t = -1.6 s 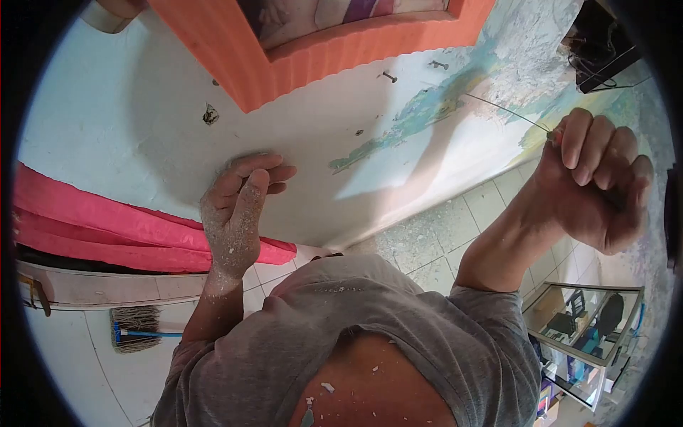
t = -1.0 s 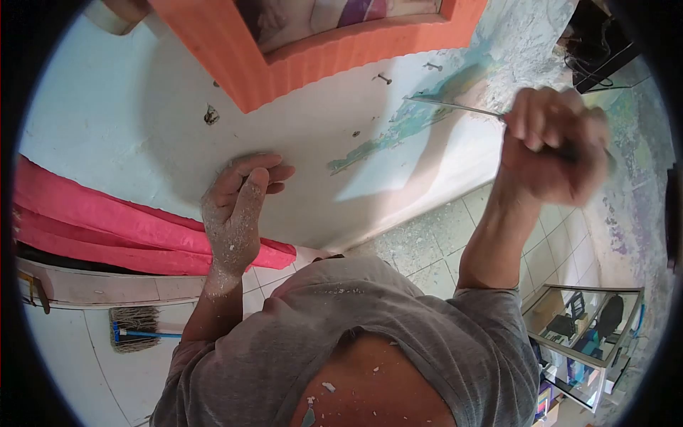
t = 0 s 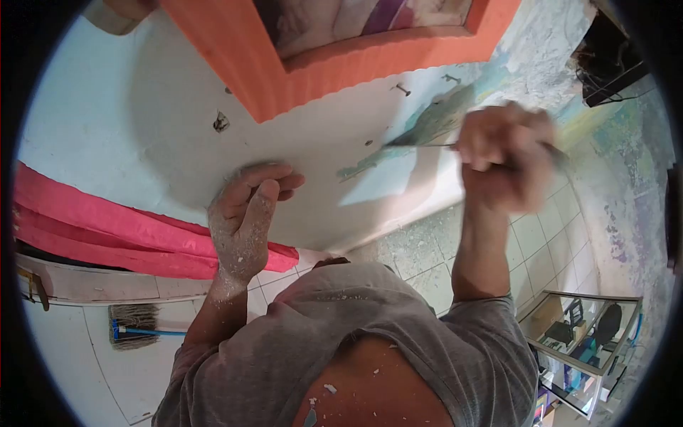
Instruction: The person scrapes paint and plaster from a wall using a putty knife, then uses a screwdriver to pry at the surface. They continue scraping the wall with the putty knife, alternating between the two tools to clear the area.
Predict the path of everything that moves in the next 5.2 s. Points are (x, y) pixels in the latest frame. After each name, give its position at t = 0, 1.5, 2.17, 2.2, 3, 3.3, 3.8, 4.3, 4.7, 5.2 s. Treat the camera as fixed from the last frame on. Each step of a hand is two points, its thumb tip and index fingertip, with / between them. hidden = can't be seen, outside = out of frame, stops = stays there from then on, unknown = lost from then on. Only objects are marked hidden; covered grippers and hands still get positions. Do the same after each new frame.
metal putty knife with dark handle: (457, 147) (508, 161) (509, 160) (477, 148) (434, 165) (442, 160) (516, 154) (492, 131) (507, 133) (573, 155)
right hand: (529, 120)/(519, 143) (587, 191)/(566, 204) (566, 163)/(552, 185) (547, 153)/(536, 174) (481, 144)/(481, 161) (507, 151)/(508, 163) (611, 189)/(585, 195) (594, 143)/(573, 161) (603, 142)/(582, 156) (651, 204)/(625, 208)

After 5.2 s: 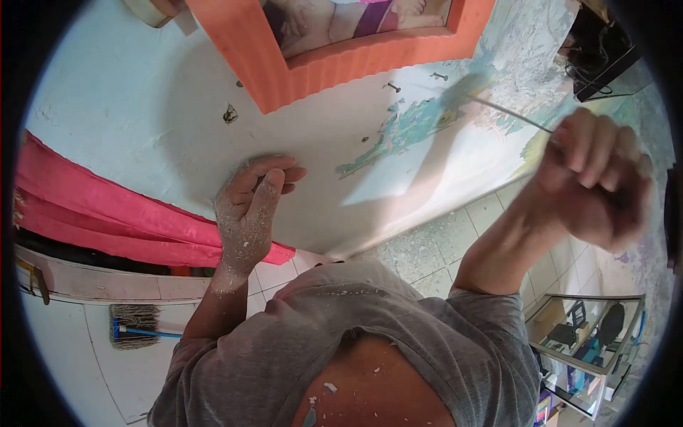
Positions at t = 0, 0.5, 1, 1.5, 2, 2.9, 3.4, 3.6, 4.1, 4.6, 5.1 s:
metal putty knife with dark handle: (554, 133) (494, 117) (523, 127) (465, 122) (462, 123) (470, 142) (410, 154) (441, 156) (518, 150) (487, 122) (502, 115)
right hand: (637, 170)/(610, 178) (577, 118)/(564, 133) (623, 152)/(605, 170) (557, 114)/(540, 131) (567, 123)/(543, 145) (575, 156)/(556, 169) (441, 135)/(455, 153) (518, 158)/(513, 173) (619, 195)/(595, 207) (593, 137)/(567, 154) (582, 120)/(564, 133)

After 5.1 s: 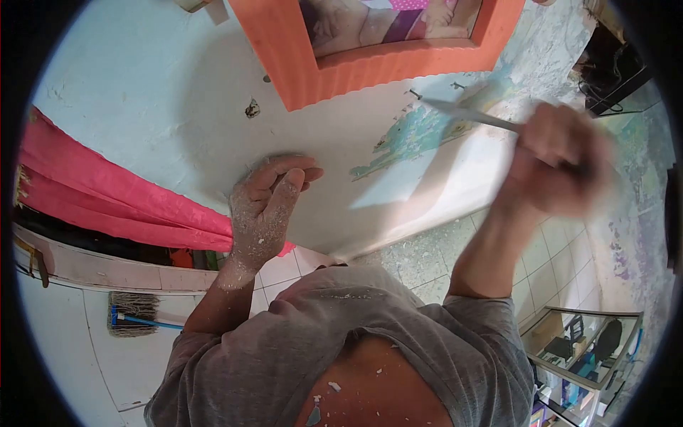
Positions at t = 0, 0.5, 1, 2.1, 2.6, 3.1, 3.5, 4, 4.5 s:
metal putty knife with dark handle: (520, 129) (477, 134) (512, 139) (439, 143) (494, 160) (397, 159) (442, 152) (472, 178) (437, 158)
right hand: (595, 139)/(577, 151) (565, 128)/(552, 149) (591, 149)/(574, 164) (516, 121)/(511, 141) (603, 202)/(573, 223) (445, 138)/(448, 156) (532, 158)/(522, 176) (571, 236)/(549, 233) (508, 162)/(502, 174)

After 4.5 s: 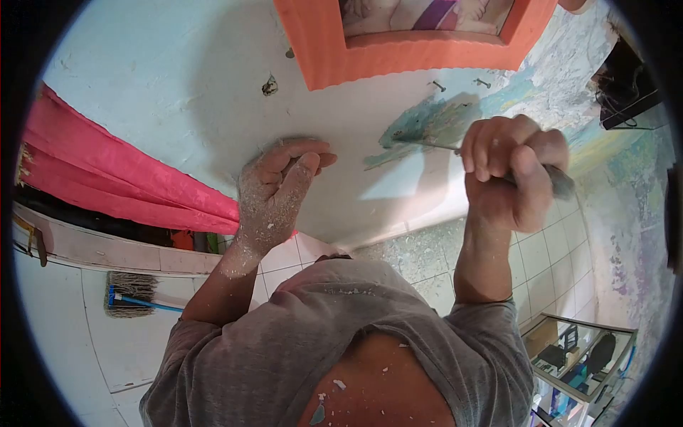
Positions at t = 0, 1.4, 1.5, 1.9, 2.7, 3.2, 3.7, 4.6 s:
metal putty knife with dark handle: (460, 152) (434, 191) (439, 193) (435, 186) (437, 175) (450, 172) (445, 184) (455, 183)
left hand: (309, 156)/(323, 149) (455, 179)/(472, 170) (454, 177)/(472, 169) (459, 158)/(471, 171) (461, 165)/(451, 174) (477, 156)/(471, 163) (470, 165)/(464, 176) (484, 160)/(479, 168)
right hand: (532, 163)/(524, 174) (397, 309)/(443, 245) (420, 272)/(469, 212) (426, 226)/(441, 190) (418, 216)/(411, 206) (434, 210)/(428, 197) (429, 224)/(432, 200) (441, 212)/(443, 189)

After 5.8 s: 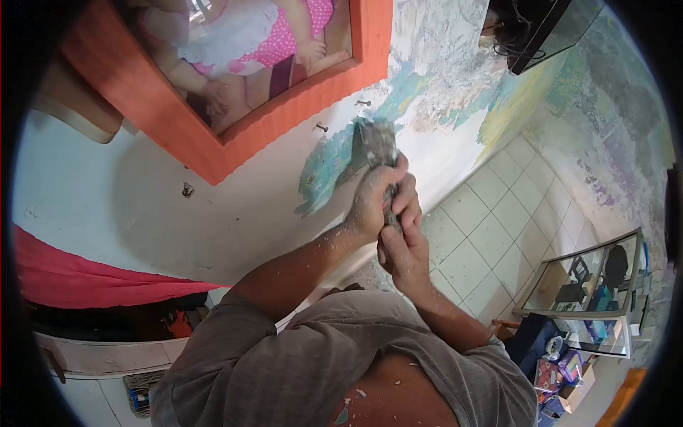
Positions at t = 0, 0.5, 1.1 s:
metal putty knife with dark handle: (387, 184) (390, 176) (395, 171)
left hand: (401, 167)/(402, 172) (403, 156)/(403, 163) (409, 149)/(409, 159)
right hand: (386, 224)/(380, 206) (387, 218)/(386, 194) (393, 211)/(389, 192)

